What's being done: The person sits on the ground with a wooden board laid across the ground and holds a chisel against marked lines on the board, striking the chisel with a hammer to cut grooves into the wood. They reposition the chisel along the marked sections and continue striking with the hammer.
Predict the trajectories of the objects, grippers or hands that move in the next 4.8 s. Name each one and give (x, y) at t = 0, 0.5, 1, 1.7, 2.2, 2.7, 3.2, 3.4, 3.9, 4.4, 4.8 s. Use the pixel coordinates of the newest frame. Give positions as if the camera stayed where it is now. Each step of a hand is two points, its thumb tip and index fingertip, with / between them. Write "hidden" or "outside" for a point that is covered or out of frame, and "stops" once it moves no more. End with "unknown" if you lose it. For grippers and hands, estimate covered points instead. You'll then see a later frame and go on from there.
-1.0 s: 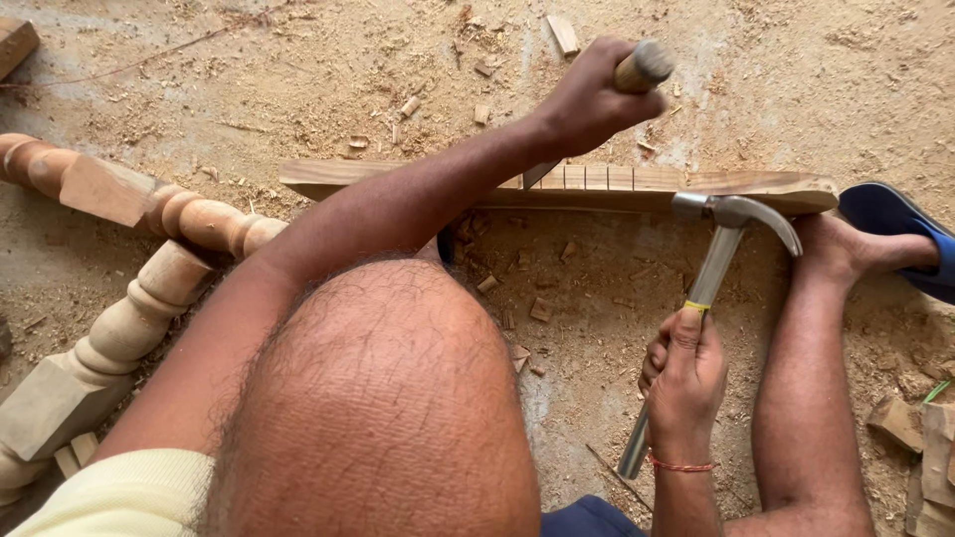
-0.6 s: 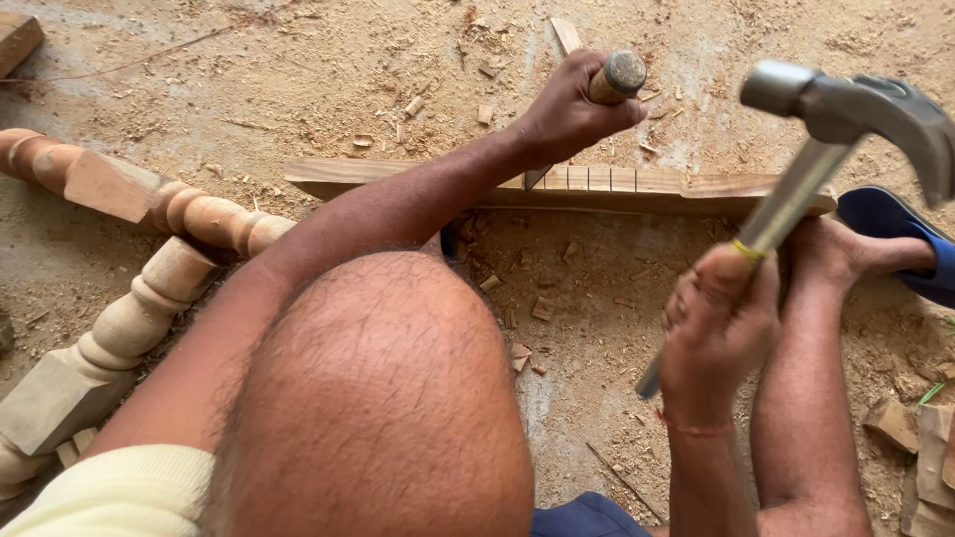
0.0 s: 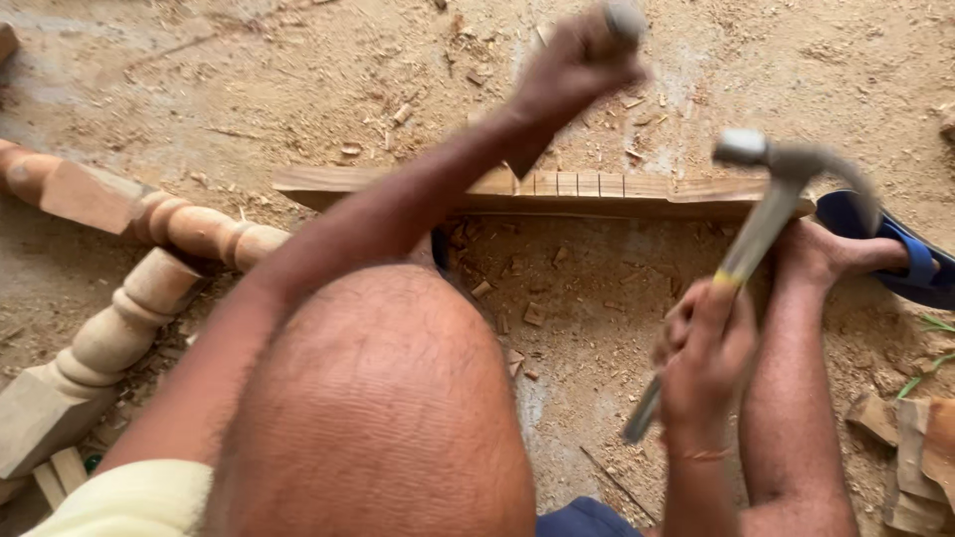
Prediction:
steel claw hammer: (736, 268) (633, 352) (632, 340) (628, 181) (465, 94) (398, 62) (378, 99) (340, 81) (425, 114) (430, 97) (462, 113)
wooden-handled chisel: (573, 90) (454, 122) (435, 147) (430, 150) (440, 146) (436, 148) (429, 154) (429, 159) (439, 153) (445, 150) (450, 148)
left hand: (637, 67)/(628, 60) (459, 72)/(442, 78) (440, 122)/(420, 128) (441, 124)/(429, 130) (451, 118)/(443, 120) (446, 116)/(438, 123) (428, 126)/(423, 125) (426, 131)/(416, 126) (444, 122)/(440, 126) (456, 116)/(450, 120) (467, 113)/(460, 125)
right hand: (715, 284)/(678, 311) (629, 360)/(606, 377) (625, 347)/(607, 364) (622, 217)/(614, 232) (482, 122)/(522, 136) (414, 100)/(468, 112) (376, 120)/(435, 121) (361, 114)/(423, 119) (416, 132)/(478, 136) (431, 125)/(484, 132) (466, 126)/(517, 138)

